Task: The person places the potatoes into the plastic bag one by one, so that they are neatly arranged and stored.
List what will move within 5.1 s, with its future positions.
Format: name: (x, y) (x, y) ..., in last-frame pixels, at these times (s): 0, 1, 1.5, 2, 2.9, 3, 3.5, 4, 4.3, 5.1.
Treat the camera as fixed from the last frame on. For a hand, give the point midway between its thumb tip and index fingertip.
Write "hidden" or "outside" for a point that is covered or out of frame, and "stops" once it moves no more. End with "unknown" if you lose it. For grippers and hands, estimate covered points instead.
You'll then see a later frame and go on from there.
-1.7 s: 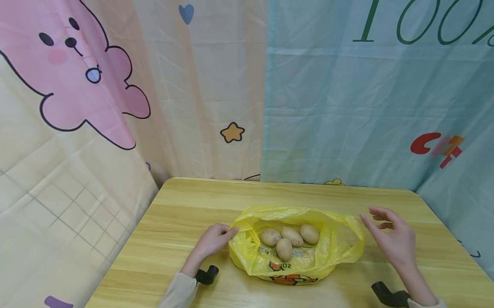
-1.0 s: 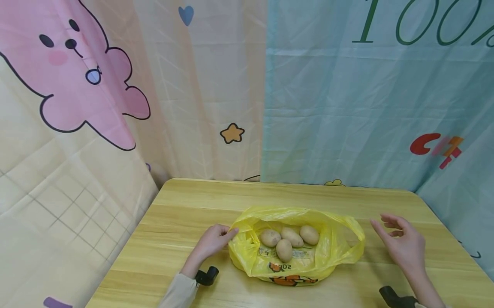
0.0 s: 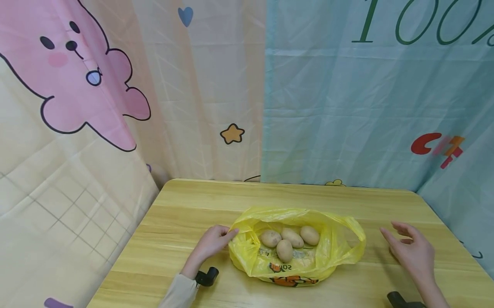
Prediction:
right hand: (388, 228) (392, 233) (395, 236) (395, 237) (395, 241) (395, 241) (396, 243) stops

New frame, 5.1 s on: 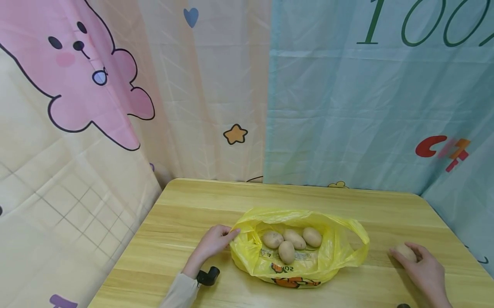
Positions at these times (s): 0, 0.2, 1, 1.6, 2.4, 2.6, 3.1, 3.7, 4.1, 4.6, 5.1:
light brown potato: (406, 252) (406, 252) (406, 249) (404, 243) (399, 236) (398, 235) (393, 234) (385, 233) (377, 232) (362, 233) (345, 233)
right hand: (403, 248) (403, 248) (402, 244) (398, 239) (391, 232) (390, 231) (386, 228) (378, 227) (370, 228) (354, 230) (337, 231)

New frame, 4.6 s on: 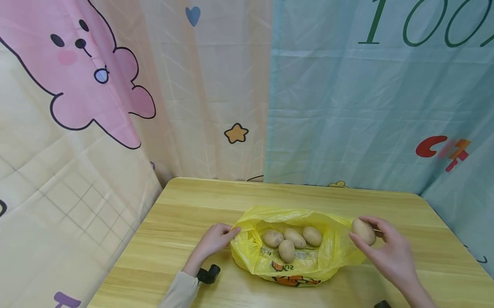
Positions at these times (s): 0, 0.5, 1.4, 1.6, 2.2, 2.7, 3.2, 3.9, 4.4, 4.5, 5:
light brown potato: (363, 232) (346, 232) (320, 238) (316, 239) (310, 243) (309, 246) (306, 249) stops
right hand: (355, 229) (337, 230) (313, 237) (308, 238) (302, 243) (301, 246) (299, 250) stops

